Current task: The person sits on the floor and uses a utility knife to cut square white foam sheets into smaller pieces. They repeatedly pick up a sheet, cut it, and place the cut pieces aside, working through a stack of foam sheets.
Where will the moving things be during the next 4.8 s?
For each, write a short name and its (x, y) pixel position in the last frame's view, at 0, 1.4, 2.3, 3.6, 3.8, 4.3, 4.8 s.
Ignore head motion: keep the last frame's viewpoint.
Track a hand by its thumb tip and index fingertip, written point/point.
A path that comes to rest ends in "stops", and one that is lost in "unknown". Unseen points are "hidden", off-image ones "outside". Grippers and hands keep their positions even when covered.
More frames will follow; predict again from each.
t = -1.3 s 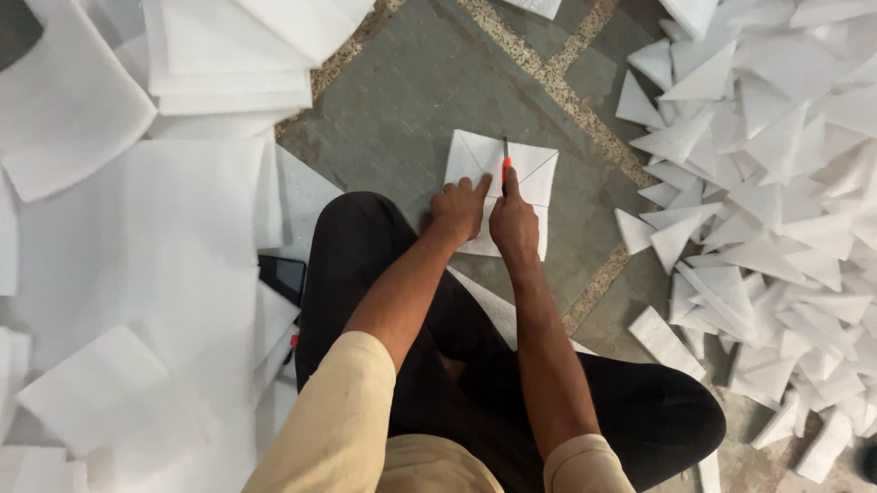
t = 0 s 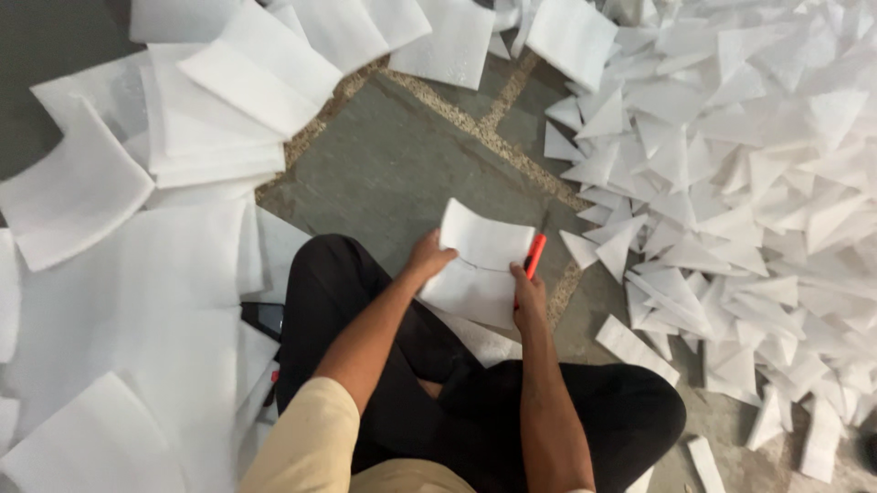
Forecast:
orange utility knife: (536, 252) (462, 281) (466, 283) (537, 287) (498, 298) (580, 280) (528, 272)
scored white foam square: (480, 266) (440, 271) (442, 282) (456, 299) (468, 339) (476, 329) hidden
left hand: (456, 251)/(447, 235) (430, 247)/(424, 234) (433, 252)/(429, 236) (460, 303)/(455, 259) (470, 342)/(476, 305) (516, 297)/(529, 261) (679, 187)/(699, 119)
right hand: (515, 264)/(512, 264) (450, 294)/(460, 279) (449, 292)/(457, 281) (518, 314)/(534, 310) (482, 316)/(497, 298) (586, 291)/(576, 285) (518, 280)/(535, 267)

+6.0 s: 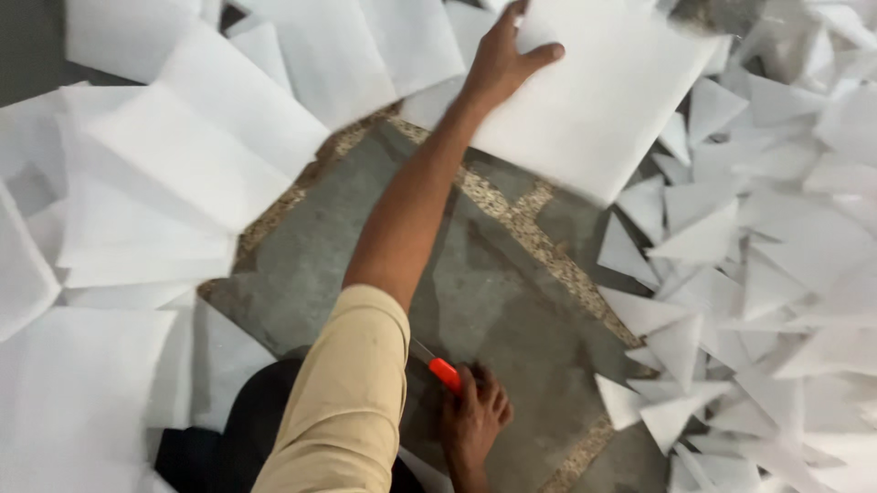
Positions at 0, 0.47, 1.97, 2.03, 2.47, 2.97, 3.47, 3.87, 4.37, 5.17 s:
orange utility knife: (444, 373) (452, 386) (458, 361) (459, 363) (462, 371) (477, 377) (482, 389) (479, 381) (482, 352) outside
white foam square: (436, 101) (436, 101) (436, 101) (436, 101) (464, 58) outside outside outside outside outside
white foam square: hidden hidden (293, 13) (293, 13) (293, 13) (293, 13) (293, 13) (274, 54) (200, 332) (161, 355)
white foam sheet: (592, 93) hidden (103, 330) stops
white foam sheet: (130, 34) (130, 34) (130, 34) (130, 34) (130, 34) (130, 34) (130, 34) outside outside outside
right hand: (450, 390)/(465, 368) (461, 392)/(471, 375) (464, 376)/(476, 356) (466, 376)/(477, 357) (466, 380)/(479, 363) (482, 382)/(493, 370) (482, 378)/(497, 367) (481, 375)/(496, 363) (482, 363)/(499, 344) outside/(571, 491)

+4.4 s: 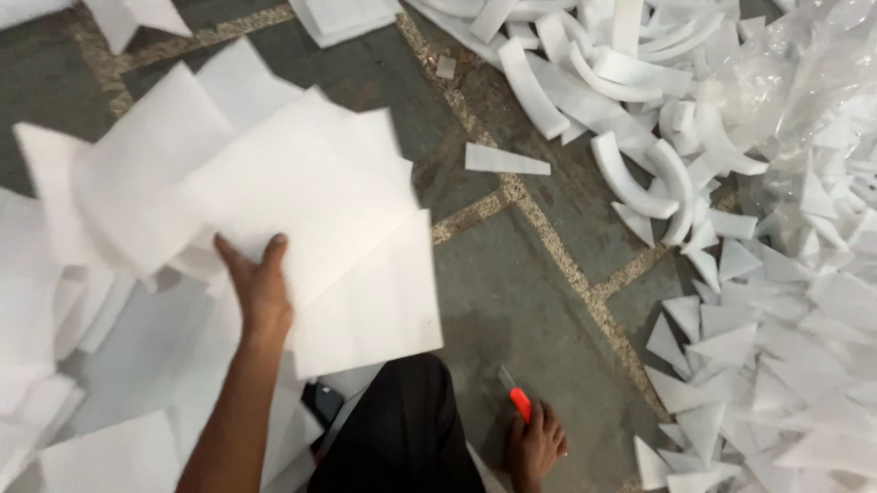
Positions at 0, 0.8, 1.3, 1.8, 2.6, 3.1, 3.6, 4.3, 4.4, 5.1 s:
orange utility knife: (521, 401) outside outside outside (528, 465) (532, 370) (532, 338) (520, 403) (517, 435) (526, 437)
white foam square: (299, 194) outside outside outside (526, 405) (520, 395) (517, 387) (515, 389) (516, 391) (520, 402)
white foam square: (373, 301) (330, 329) stops
white foam sheet: (153, 164) (307, 272) stops
left hand: (287, 241)/(228, 232) outside (534, 447)/(525, 438) (501, 414)/(504, 406) (479, 386)/(495, 360) (487, 380)/(504, 346) (492, 376)/(503, 346) (492, 382)/(504, 347) (493, 382)/(504, 347) (489, 403)/(504, 362)
right hand: (520, 412)/(538, 398) outside outside outside outside/(541, 471) (526, 412)/(537, 375) (527, 375)/(537, 342) (521, 444)/(525, 404) (517, 476)/(522, 433) (522, 484)/(535, 443)

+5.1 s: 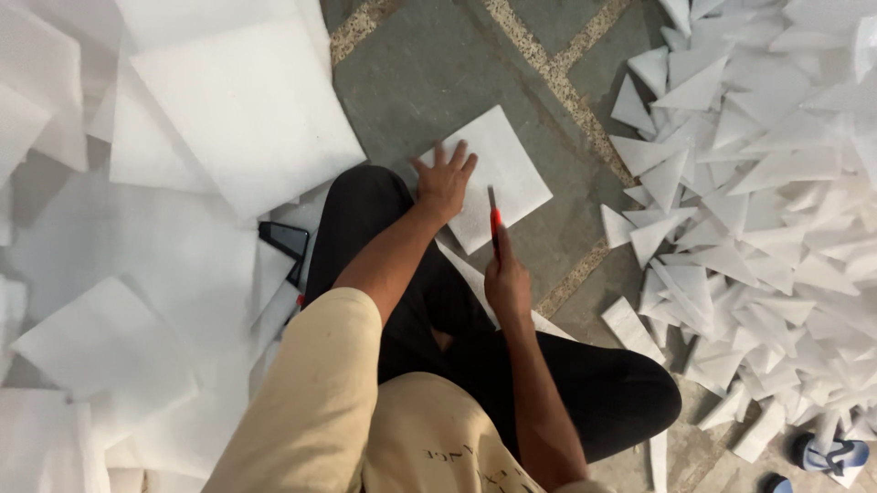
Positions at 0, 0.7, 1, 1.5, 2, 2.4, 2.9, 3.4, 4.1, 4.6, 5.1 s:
orange utility knife: (495, 219) (491, 126) (489, 209) (492, 244) (495, 155) (490, 209) (491, 263) (496, 192) (493, 142) (488, 284) (557, 237)
white foam square: (482, 178) (483, 180) (484, 178) (489, 169) (488, 181) (488, 178) (468, 157) (486, 177) (488, 173) (485, 181) (500, 218)
left hand: (458, 204)/(468, 161) (460, 192)/(468, 154) (460, 197)/(469, 152) (468, 212)/(463, 162) (458, 206)/(468, 158) (458, 205)/(467, 156) (458, 195)/(460, 178) (463, 217)/(475, 164) (464, 207)/(473, 161) (463, 210)/(476, 173) (473, 198)/(464, 163)
right hand: (496, 259)/(504, 223) (494, 163)/(495, 129) (496, 245)/(494, 210) (493, 286)/(500, 250) (496, 191)/(500, 157) (493, 246)/(495, 209) (492, 304)/(499, 267) (494, 228)/(506, 193) (494, 180)/(497, 148) (494, 318)/(502, 286) (537, 246)/(539, 247)

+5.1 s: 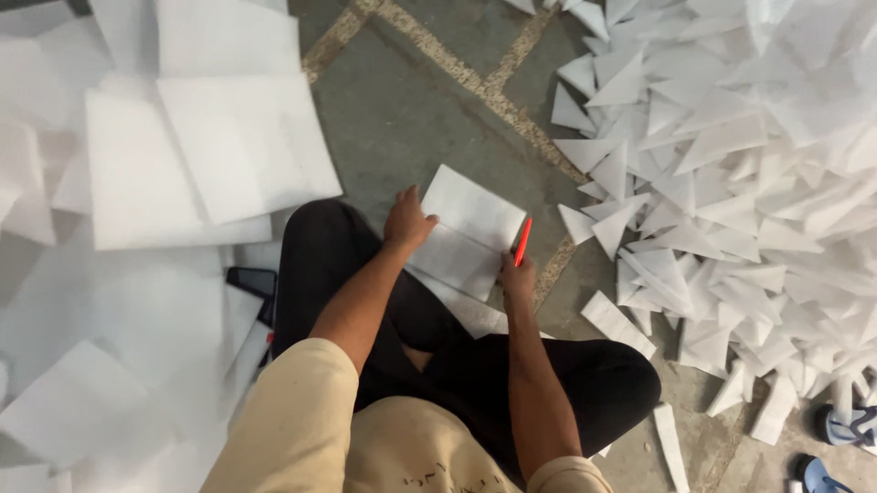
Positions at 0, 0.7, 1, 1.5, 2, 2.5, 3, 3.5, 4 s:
orange utility knife: (522, 241) (502, 231) (500, 232) (470, 273) (463, 281) (549, 277) (579, 268) (588, 274) (543, 262)
white foam square: (463, 233) (483, 210) (460, 228) (424, 227) (440, 291) (419, 253) (481, 320) hidden hidden
white foam square: (251, 145) (251, 145) (251, 145) (251, 145) (251, 145) (251, 145) (251, 145) (251, 145) (276, 149)
left hand: (433, 219)/(418, 189) (491, 223)/(473, 200) (459, 216)/(457, 206) (421, 230)/(414, 212) (433, 316)/(437, 277) (431, 272)/(416, 235) (527, 312)/(546, 286) (628, 200)/(666, 140) (291, 219)/(290, 161)
right hand: (505, 253)/(508, 253) (490, 236)/(480, 234) (480, 241)/(480, 231) (446, 285)/(460, 282) (445, 314)/(458, 275) (516, 289)/(526, 288) (570, 280)/(560, 268) (578, 279)/(561, 271) (531, 271)/(521, 267)

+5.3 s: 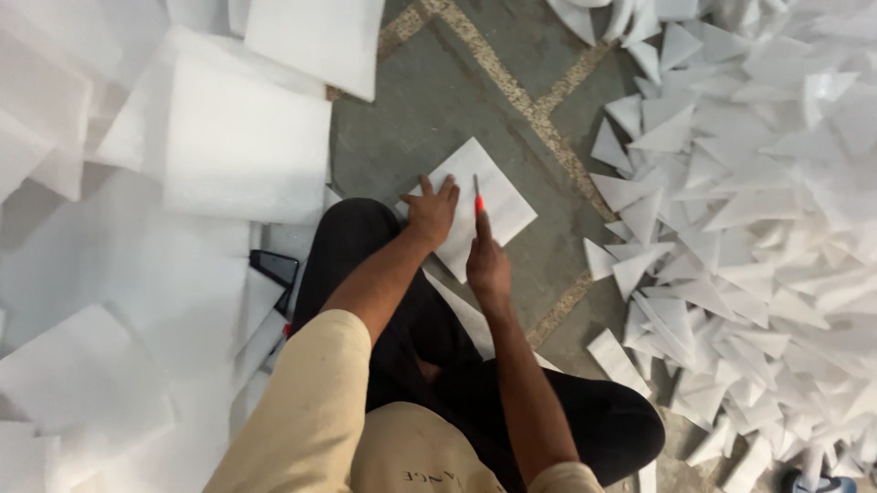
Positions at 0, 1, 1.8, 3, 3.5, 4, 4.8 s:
orange utility knife: (480, 205) (474, 286) (482, 187) (477, 273) (479, 186) (472, 281) (485, 214)
left hand: (444, 214)/(454, 186) (449, 214)/(459, 183) (447, 215)/(458, 182) (454, 245)/(451, 196) (448, 239)/(455, 188) (450, 242)/(456, 188) (450, 233)/(465, 194)
right hand: (474, 241)/(484, 209) (475, 319)/(480, 285) (478, 218)/(488, 188) (477, 311)/(487, 279) (478, 217)/(485, 186) (472, 313)/(478, 278) (480, 248)/(491, 218)

